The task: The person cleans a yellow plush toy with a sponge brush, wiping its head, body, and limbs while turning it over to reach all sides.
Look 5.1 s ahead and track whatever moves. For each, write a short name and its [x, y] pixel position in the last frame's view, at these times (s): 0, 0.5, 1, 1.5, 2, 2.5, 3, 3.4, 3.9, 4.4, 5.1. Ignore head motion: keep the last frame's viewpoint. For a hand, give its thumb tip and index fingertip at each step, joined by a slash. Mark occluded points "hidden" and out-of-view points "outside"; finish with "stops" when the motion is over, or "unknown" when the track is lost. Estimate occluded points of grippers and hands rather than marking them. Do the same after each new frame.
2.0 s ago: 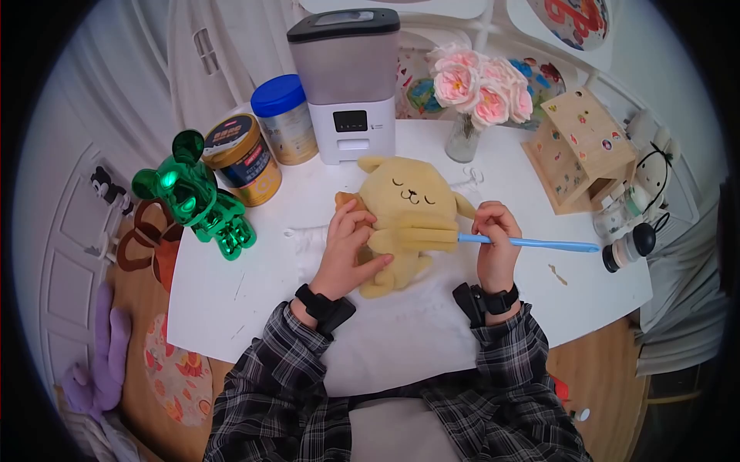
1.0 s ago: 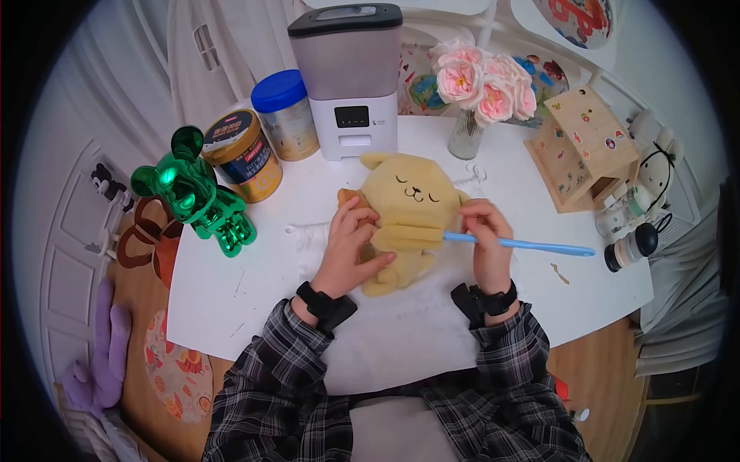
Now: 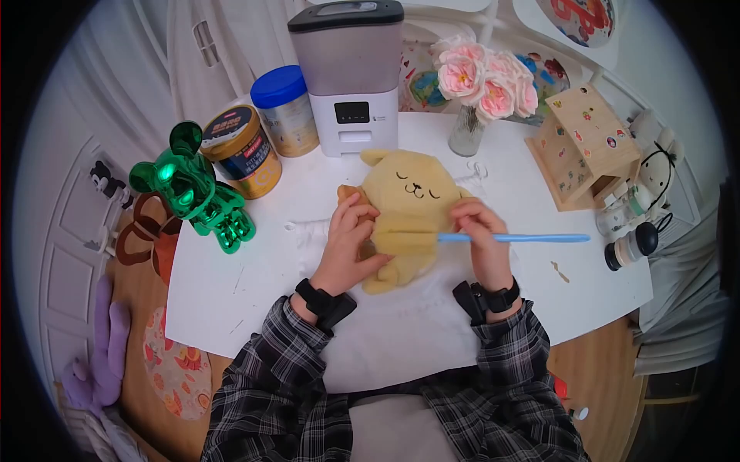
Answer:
sponge brush with blue handle: [472, 237] [469, 236] [464, 244] [468, 242] [479, 242] [488, 241] [499, 238] [491, 235] [482, 235] [471, 238] [496, 236]
right hand: [465, 226]/[456, 217] [458, 223]/[451, 215] [451, 229]/[442, 227] [460, 225]/[449, 222] [468, 228]/[462, 220] [478, 228]/[473, 218] [487, 228]/[483, 219] [482, 224]/[477, 217] [476, 224]/[467, 217] [464, 225]/[454, 213] [490, 224]/[482, 212]

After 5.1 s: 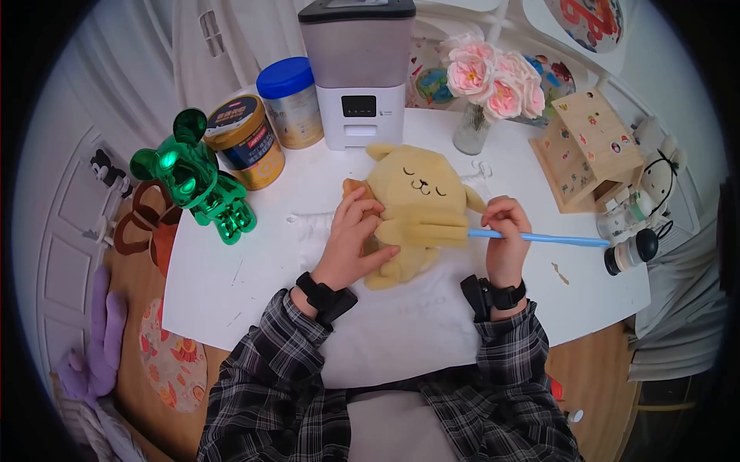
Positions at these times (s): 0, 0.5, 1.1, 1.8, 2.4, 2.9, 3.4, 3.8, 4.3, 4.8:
sponge brush with blue handle: [501, 234] [483, 237] [492, 236] [508, 236] [501, 240] [505, 235] [465, 242] [474, 242] [470, 239] [470, 237]
right hand: [495, 222]/[488, 210] [479, 223]/[469, 216] [486, 225]/[480, 214] [503, 224]/[501, 210] [494, 230]/[488, 224] [501, 219]/[493, 217] [463, 226]/[447, 230] stops

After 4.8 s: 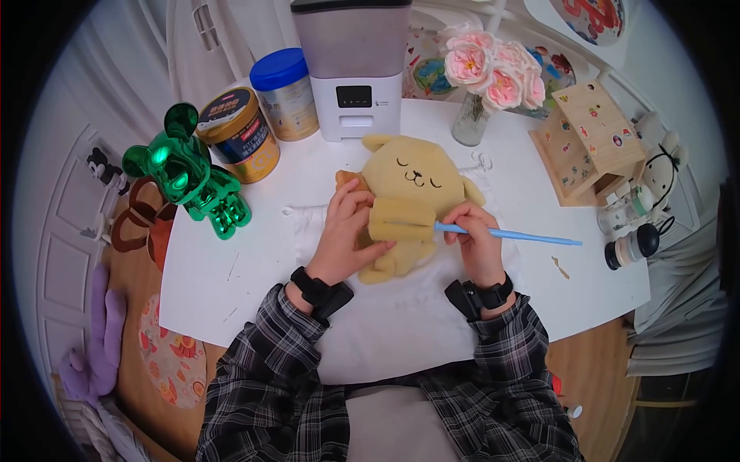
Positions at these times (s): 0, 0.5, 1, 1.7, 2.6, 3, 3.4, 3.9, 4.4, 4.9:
sponge brush with blue handle: [468, 230] [471, 231] [473, 232] [467, 230] [475, 229] [488, 223] [485, 223] [483, 224] [486, 223] [477, 225]
left hand: [386, 245]/[373, 223] [389, 245]/[375, 222] [389, 247]/[375, 222] [391, 248]/[375, 222] [388, 248]/[376, 222] [386, 249]/[374, 224] [388, 243]/[384, 204] [405, 295]/[424, 252] [393, 282]/[411, 251] [381, 266]/[387, 250]
right hand: [463, 219]/[449, 222] [467, 221]/[452, 224] [467, 220]/[454, 222] [459, 220]/[446, 222] [469, 217]/[455, 219] [478, 213]/[466, 217] [480, 208]/[467, 208] [479, 212]/[467, 215] [479, 210]/[465, 210] [466, 216]/[454, 217]

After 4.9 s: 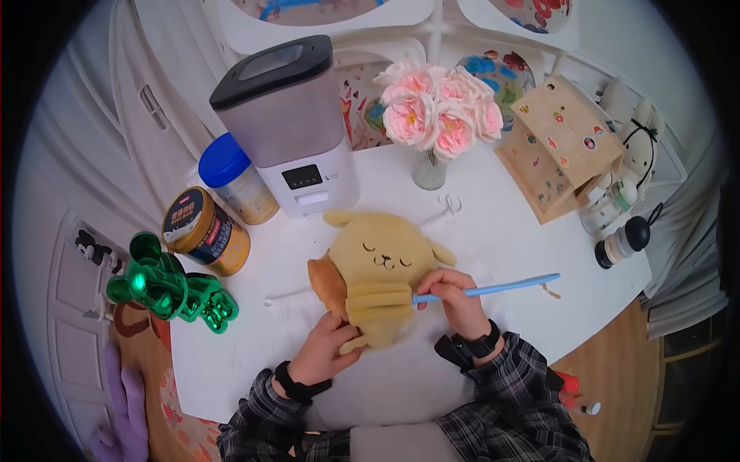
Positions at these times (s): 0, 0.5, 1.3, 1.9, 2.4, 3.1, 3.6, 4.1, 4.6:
yellow plush dog toy: [375, 278] [376, 280] [384, 280] [381, 279] [379, 278] [379, 278] [375, 274] [358, 281] [346, 263]
sponge brush with blue handle: [446, 296] [446, 295] [458, 295] [440, 297] [418, 313] [418, 315] [421, 313] [427, 323] [450, 292]
left hand: [362, 347]/[365, 333] [366, 348]/[377, 326] [373, 347]/[388, 338] [369, 324]/[382, 315] [366, 321]/[379, 316] [378, 332]/[383, 317] [361, 310]/[380, 303] [346, 301]/[372, 292] [361, 305]/[370, 287]
right hand: [434, 289]/[422, 293] [432, 288]/[420, 292] [455, 280]/[439, 288] [425, 296]/[410, 291] [397, 322]/[389, 310] [396, 317]/[389, 306] [400, 316]/[392, 302] [398, 326]/[391, 316] [449, 280]/[421, 281]

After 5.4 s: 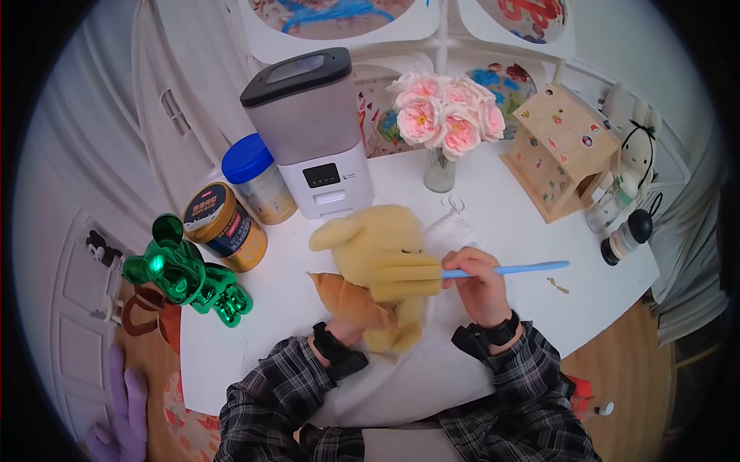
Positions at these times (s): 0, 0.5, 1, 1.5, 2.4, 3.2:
sponge brush with blue handle: [469, 273] [496, 262] [485, 259] [480, 259] [475, 260] [484, 258]
right hand: [467, 263]/[448, 267] [495, 247]/[476, 251] [485, 243]/[474, 248] [479, 245]/[465, 250] [473, 244]/[458, 250] [482, 242]/[472, 251]

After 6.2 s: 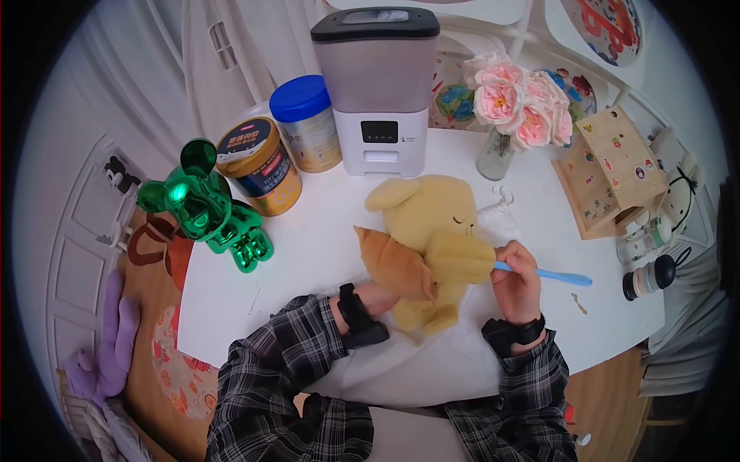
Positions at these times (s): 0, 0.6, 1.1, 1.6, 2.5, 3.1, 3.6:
sponge brush with blue handle: [512, 268] [533, 255] [524, 259] [523, 258] [524, 264] [532, 257] [509, 280]
left hand: [422, 273]/[430, 258] [418, 273]/[426, 259] [416, 269]/[426, 254] [414, 266]/[430, 247] [376, 227]/[424, 216] [390, 238]/[430, 225] [408, 261]/[439, 240]
right hand: [520, 252]/[508, 256] [537, 243]/[522, 247] [528, 244]/[514, 247] [522, 244]/[512, 250] [518, 247]/[511, 246] [539, 243]/[528, 248] [513, 267]/[506, 277]

